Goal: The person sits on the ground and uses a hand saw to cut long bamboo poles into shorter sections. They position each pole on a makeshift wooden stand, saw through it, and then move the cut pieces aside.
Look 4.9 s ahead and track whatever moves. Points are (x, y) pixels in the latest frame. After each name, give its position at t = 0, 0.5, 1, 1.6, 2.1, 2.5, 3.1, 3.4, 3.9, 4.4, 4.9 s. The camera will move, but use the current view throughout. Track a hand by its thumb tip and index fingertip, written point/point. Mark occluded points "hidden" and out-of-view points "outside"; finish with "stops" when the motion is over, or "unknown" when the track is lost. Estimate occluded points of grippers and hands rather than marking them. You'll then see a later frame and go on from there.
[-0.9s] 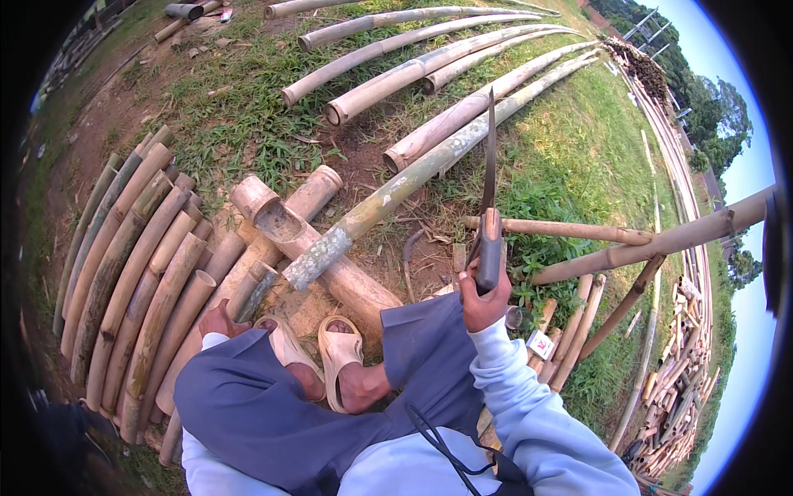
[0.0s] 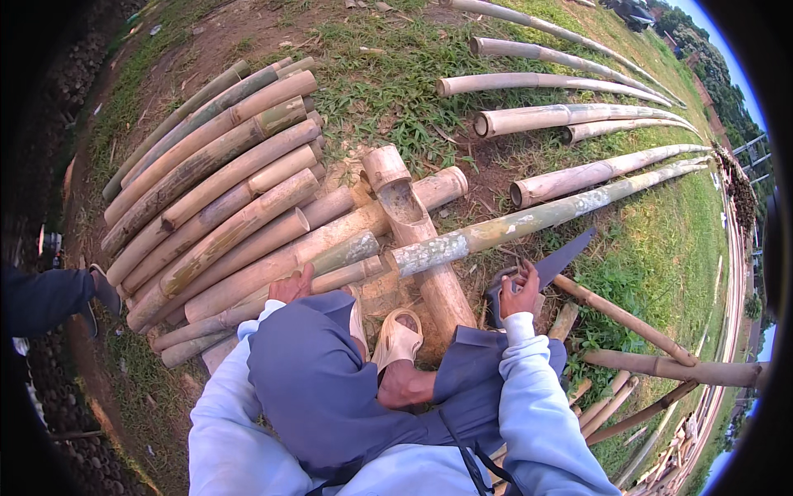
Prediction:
short green bamboo section: (316, 268) (268, 301) (265, 312) (232, 218) (198, 127) (194, 128) (192, 121) stops
long green bamboo pole with white patches: (558, 213) (558, 213) (558, 213) (558, 213) (558, 213) (558, 213) (558, 213) (577, 208) (602, 204) (596, 204) (516, 225)
left hand: (317, 294)/(305, 278) (319, 358)/(313, 341) (285, 329)/(265, 300) (227, 233)/(217, 198) (194, 128)/(196, 104) (200, 115)/(188, 112) (378, 204)/(379, 191) (439, 256)/(429, 220) (456, 259)/(440, 232) (395, 259)/(385, 237) (224, 321)/(230, 294)
right hand: (504, 280)/(524, 263) (357, 256)/(354, 235) (364, 268)/(350, 241) (345, 197)/(326, 141) (494, 267)/(522, 218) (489, 287)/(510, 241) (511, 331)/(514, 313) (526, 367)/(543, 346) (521, 360)/(552, 342) (523, 367)/(553, 348) (515, 352)/(537, 329)

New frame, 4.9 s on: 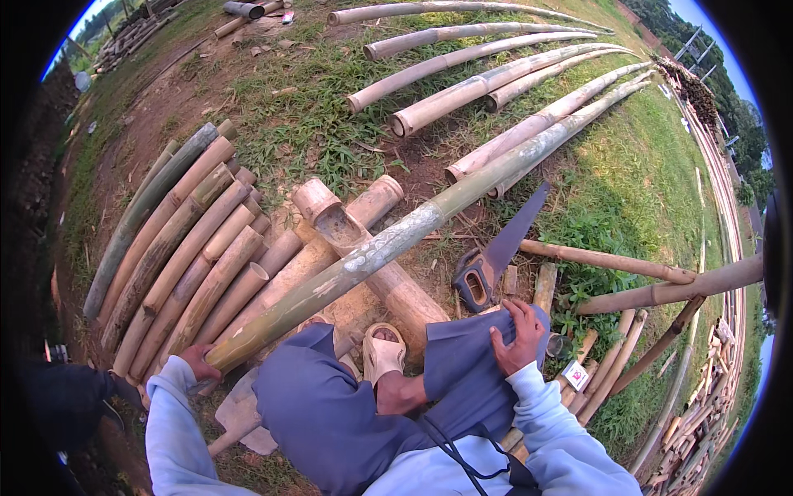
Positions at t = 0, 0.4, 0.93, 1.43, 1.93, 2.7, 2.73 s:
long green bamboo pole with white patches: (434, 213) (420, 248) (391, 258) (361, 254) (258, 378) stops
thin tan bamboo measuring stick: (245, 428) (245, 428) (245, 428) (245, 428) (245, 428) (223, 395) (224, 404)
left hand: (222, 380)/(221, 355) (238, 412)/(233, 386) (305, 350)/(298, 342) (284, 342)/(276, 332) (265, 397)/(229, 398) (221, 389)/(227, 390) (222, 389)/(228, 390)
right hand: (493, 331)/(507, 302) (424, 324)/(415, 300) (405, 323)/(395, 288) (385, 349)/(371, 334) (356, 355)/(337, 344) (361, 318)/(338, 308) (361, 314)/(336, 304)

